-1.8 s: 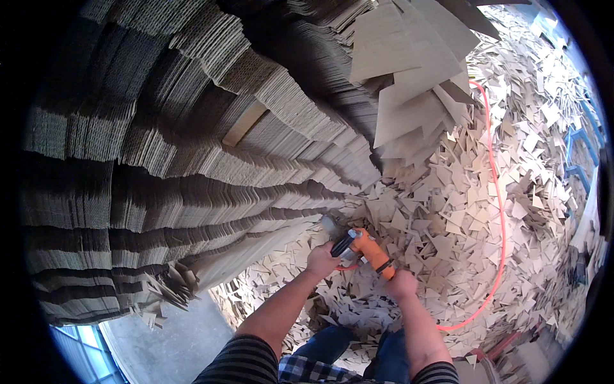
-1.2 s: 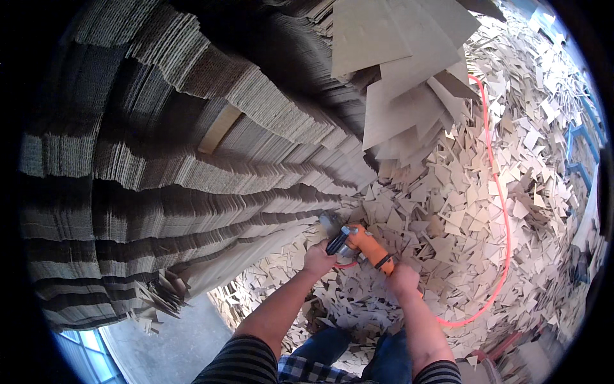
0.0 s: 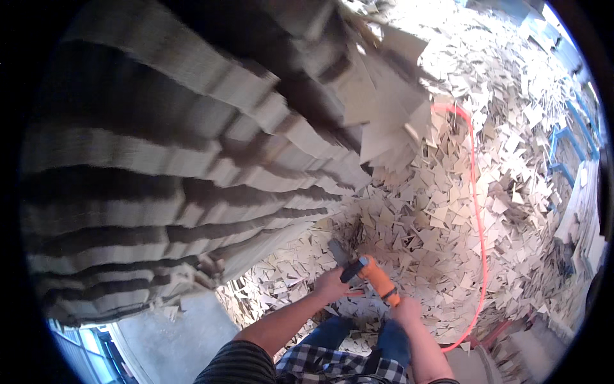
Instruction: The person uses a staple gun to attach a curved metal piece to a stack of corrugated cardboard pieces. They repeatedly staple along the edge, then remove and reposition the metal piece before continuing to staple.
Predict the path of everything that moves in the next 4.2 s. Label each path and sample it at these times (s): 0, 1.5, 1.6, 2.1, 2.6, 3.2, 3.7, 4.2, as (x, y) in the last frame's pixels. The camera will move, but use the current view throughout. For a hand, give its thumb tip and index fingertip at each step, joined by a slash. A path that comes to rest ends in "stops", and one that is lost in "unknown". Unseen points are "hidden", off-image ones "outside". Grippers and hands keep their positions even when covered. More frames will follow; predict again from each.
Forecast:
orange pneumatic cardboard stripping tool: (372, 273) (254, 323) (254, 318) (262, 316) (270, 314) (278, 304) (287, 294) (298, 287)
left hand: (347, 286)/(343, 275) (202, 337)/(206, 324) (202, 334)/(207, 321) (216, 325)/(216, 315) (220, 325)/(221, 313) (227, 315)/(229, 304) (242, 305)/(241, 288) (255, 298)/(255, 284)
right hand: (395, 307)/(399, 306) (320, 367)/(334, 359) (320, 361)/(334, 351) (319, 363)/(328, 356) (320, 355)/(329, 351) (323, 345)/(333, 339) (323, 338)/(335, 328) (332, 330)/(343, 325)

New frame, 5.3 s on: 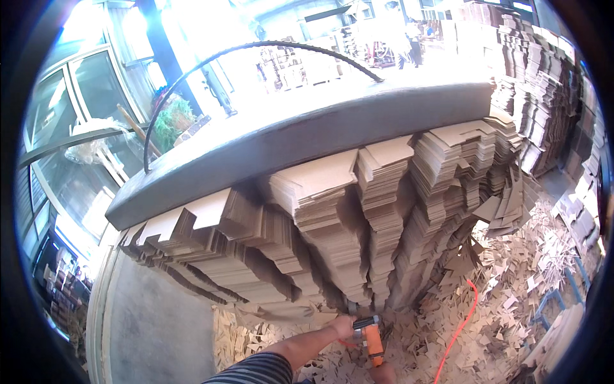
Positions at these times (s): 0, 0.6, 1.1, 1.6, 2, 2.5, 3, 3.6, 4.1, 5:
orange pneumatic cardboard stripping tool: (371, 335) (370, 336) (368, 340) (370, 343) (372, 339) (372, 339) (373, 345) (370, 336) (367, 338) (370, 356)
left hand: (353, 331)/(356, 325) (350, 333)/(352, 327) (350, 339)/(346, 331) (354, 349)/(345, 342) (355, 340)/(354, 331) (355, 340)/(354, 333) (359, 347)/(356, 342) (353, 336)/(351, 330) (350, 338)/(350, 330) (353, 354)/(352, 348)
right hand: (372, 365)/(379, 365) (373, 369)/(377, 368) (372, 365)/(377, 363) (374, 368)/(378, 367) (377, 368)/(380, 366) (377, 367)/(380, 365) (378, 373)/(381, 369) (376, 361)/(378, 359) (372, 363)/(374, 363) (373, 382)/outside

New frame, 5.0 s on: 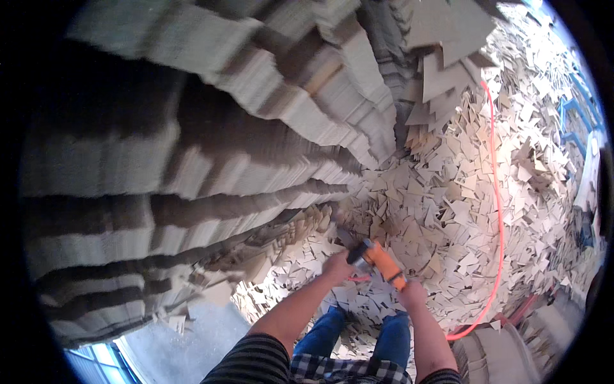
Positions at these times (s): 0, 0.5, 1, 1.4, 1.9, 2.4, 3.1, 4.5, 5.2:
orange pneumatic cardboard stripping tool: (379, 257) (364, 365) (271, 374) (253, 372) (254, 363) (281, 333) (280, 319) (301, 299) (310, 285)
left hand: (352, 269)/(348, 259) outside outside outside/(192, 379) (200, 382)/(198, 364) (214, 358)/(215, 343) (232, 339)/(229, 326) (258, 321)/(252, 304) (274, 308)/(266, 293)
right hand: (400, 292)/(407, 291) outside/(397, 377) (348, 381)/(358, 372) outside outside/(323, 382) (345, 360)/(350, 356) (340, 356)/(350, 346) (344, 335)/(358, 328) (353, 320)/(362, 314)

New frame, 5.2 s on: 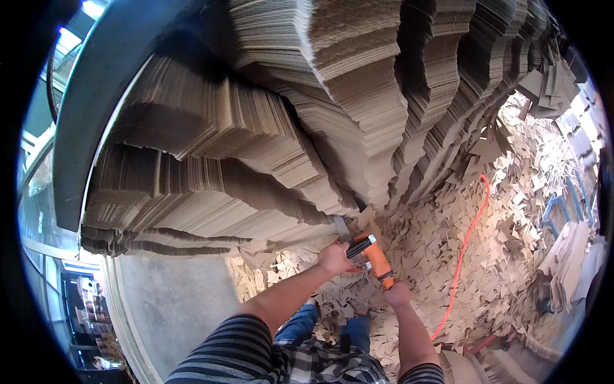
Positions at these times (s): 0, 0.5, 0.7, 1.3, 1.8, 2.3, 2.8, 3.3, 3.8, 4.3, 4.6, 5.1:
orange pneumatic cardboard stripping tool: (372, 254) (373, 252) (375, 252) (373, 251) (373, 247) (374, 246) (369, 244) (374, 304) (333, 329) (297, 304) (293, 300) (283, 299)
left hand: (352, 261)/(347, 252) (353, 259)/(350, 250) (353, 258)/(350, 250) (356, 256)/(353, 248) (356, 254)/(353, 246) (358, 250)/(355, 244) (351, 243)/(348, 236) (357, 305)/(356, 297) (291, 354)/(292, 339) (258, 322)/(264, 305) (251, 309)/(259, 296) (241, 305)/(244, 294)
right hand: (386, 290)/(391, 288) (385, 288)/(391, 284) (385, 287)/(389, 284) (385, 282)/(389, 279) (384, 278)/(388, 274) (383, 274)/(387, 273) (379, 273)/(381, 272) (370, 336)/(375, 336) (349, 340)/(360, 338) (314, 314)/(326, 311) (310, 318)/(322, 316) (302, 322)/(313, 320)

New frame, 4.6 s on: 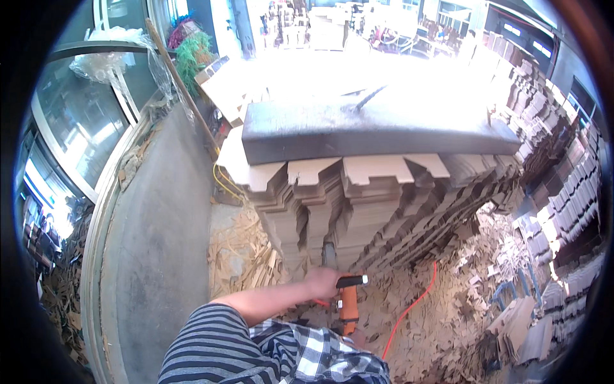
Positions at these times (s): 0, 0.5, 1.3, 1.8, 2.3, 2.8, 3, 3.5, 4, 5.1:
left hand: (339, 288)/(344, 281) (331, 286)/(330, 279) (328, 282)/(333, 275) (330, 282)/(334, 274) (328, 287)/(330, 280) (324, 289)/(327, 282) stops
right hand: (341, 319)/(348, 319) (335, 321)/(342, 321) (329, 335)/(336, 335) (337, 332)/(345, 331) (339, 334)/(343, 335) (333, 335)/(336, 334) (328, 332)/(334, 333) stops

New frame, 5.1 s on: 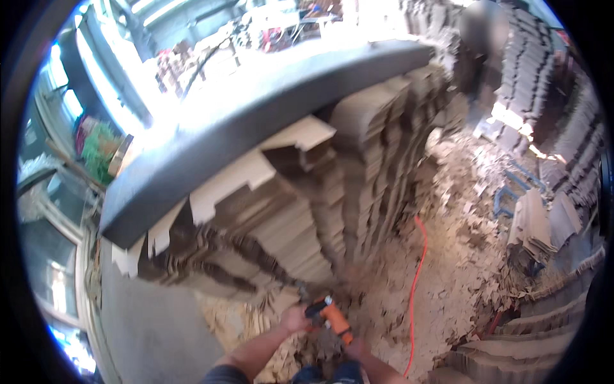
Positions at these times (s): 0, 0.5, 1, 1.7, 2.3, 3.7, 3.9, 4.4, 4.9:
orange pneumatic cardboard stripping tool: (332, 314) (329, 314) (332, 313) (333, 312) (333, 312) (330, 308) (330, 306) (329, 305) (340, 326)
left hand: (304, 321)/(303, 312) (309, 321)/(307, 314) (317, 320)/(311, 312) (318, 317)/(313, 311) (318, 319)/(316, 313) (318, 312)/(314, 308) (319, 310)/(315, 306) (313, 309)/(311, 304) (326, 327)/(323, 321)
right hand: (340, 348)/(347, 347) (344, 344)/(349, 342) (346, 343)/(349, 339) (346, 338)/(350, 338) (348, 338)/(350, 334) (344, 332)/(346, 330) (344, 329)/(345, 329) (342, 326)/(344, 326) (351, 347)/(357, 349)

